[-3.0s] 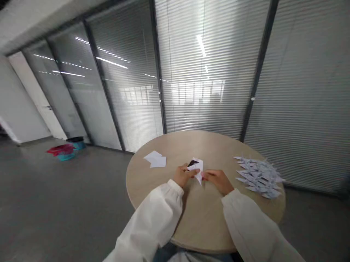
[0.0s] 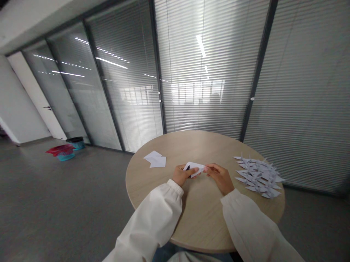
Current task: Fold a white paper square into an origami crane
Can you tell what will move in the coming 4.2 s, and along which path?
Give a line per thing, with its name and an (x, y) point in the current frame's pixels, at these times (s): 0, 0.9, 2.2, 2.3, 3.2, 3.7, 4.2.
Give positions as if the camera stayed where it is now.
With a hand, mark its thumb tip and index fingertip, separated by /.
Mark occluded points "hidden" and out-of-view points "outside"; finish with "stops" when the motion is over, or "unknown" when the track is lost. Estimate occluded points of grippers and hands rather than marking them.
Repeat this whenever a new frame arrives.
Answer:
white paper square with black print: (195, 169) (194, 168) (197, 176) (197, 180) (202, 186) (202, 188) (205, 186)
left hand: (199, 170)/(198, 170) (197, 168)/(196, 168) (200, 170)/(201, 171) (202, 172)/(201, 175) (203, 174)/(203, 179) (204, 175)/(202, 180) (206, 178)/(204, 183)

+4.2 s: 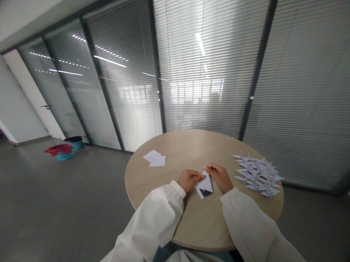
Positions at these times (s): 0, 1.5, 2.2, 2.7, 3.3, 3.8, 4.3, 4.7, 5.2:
white paper square with black print: (205, 185) (203, 185) (204, 183) (205, 180) (207, 177) (208, 173) (202, 173) stops
left hand: (206, 177)/(203, 182) (205, 177)/(203, 181) (204, 177)/(203, 182) (204, 175)/(203, 181) (204, 174)/(203, 179) (207, 180)/(205, 165) (198, 169)/(201, 166) (197, 167)/(198, 168) (196, 167)/(197, 167)
right hand: (206, 168)/(205, 172) (206, 167)/(204, 173) (204, 169)/(205, 174) (207, 166)/(209, 173) (206, 167)/(207, 171) (213, 162)/(207, 167) (208, 164)/(204, 169) (202, 169)/(202, 169) (201, 173)/(203, 168)

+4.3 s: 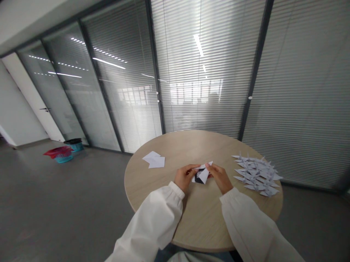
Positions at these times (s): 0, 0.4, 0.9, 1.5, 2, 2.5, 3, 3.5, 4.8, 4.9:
left hand: (198, 170)/(200, 167) (196, 168)/(198, 169) (196, 168)/(196, 168) (191, 163)/(189, 166) (195, 165)/(191, 168) (193, 165)/(195, 167) (192, 164)/(195, 169) (191, 163)/(193, 169) (198, 168)/(194, 171) (198, 168)/(195, 172)
right hand: (207, 165)/(204, 170) (202, 170)/(202, 170) (201, 173)/(202, 169) (200, 177)/(197, 173) (205, 169)/(202, 164) (206, 168)/(203, 162) (205, 171)/(199, 168) (205, 174)/(197, 174) (200, 173)/(199, 176) (200, 173)/(199, 176)

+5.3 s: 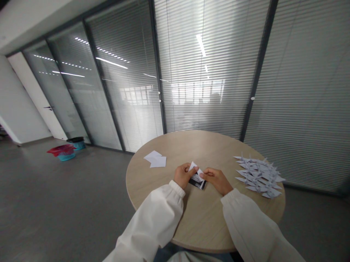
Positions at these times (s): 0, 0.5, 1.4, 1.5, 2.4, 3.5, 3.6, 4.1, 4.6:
white paper square with black print: (197, 176) (197, 179) (196, 180) (196, 181) (195, 182) (196, 181) (196, 181) (197, 181) (198, 184)
left hand: (199, 168)/(196, 172) (199, 168)/(198, 169) (196, 165)/(198, 169) (196, 164)/(197, 169) (194, 163)/(194, 171) (199, 168)/(195, 173) (200, 170)/(196, 173) (201, 174)/(198, 173) (202, 175)/(200, 174)
right hand: (201, 176)/(201, 177) (200, 178)/(202, 181) (200, 180)/(202, 182) (200, 180)/(202, 182) (199, 181)/(202, 183) stops

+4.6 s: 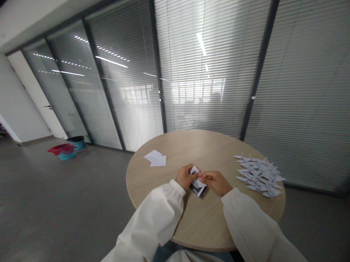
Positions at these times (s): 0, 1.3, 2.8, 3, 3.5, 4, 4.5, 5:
white paper square with black print: (198, 183) (195, 174) (205, 182) (205, 182) (195, 166) (197, 167) (198, 168) (201, 169)
left hand: (202, 175)/(200, 173) (199, 168)/(194, 166) (205, 176)/(203, 183) (205, 176)/(202, 182) (194, 163)/(195, 165) (197, 166)/(197, 168) (198, 167)/(198, 169) (201, 170)/(204, 171)
right hand: (199, 179)/(203, 184) (203, 173)/(203, 177) (206, 169)/(203, 164) (206, 168)/(203, 164) (203, 175)/(198, 170) (202, 174)/(200, 172) (203, 173)/(200, 173) (205, 170)/(205, 172)

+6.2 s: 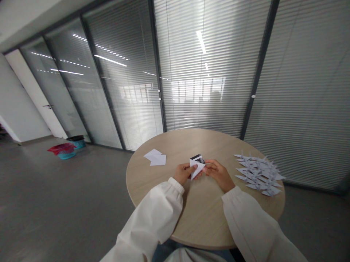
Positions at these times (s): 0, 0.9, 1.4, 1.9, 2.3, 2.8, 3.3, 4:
right hand: (205, 169)/(205, 163) (206, 169)/(206, 165) (201, 173)/(198, 175) (201, 173)/(199, 177) stops

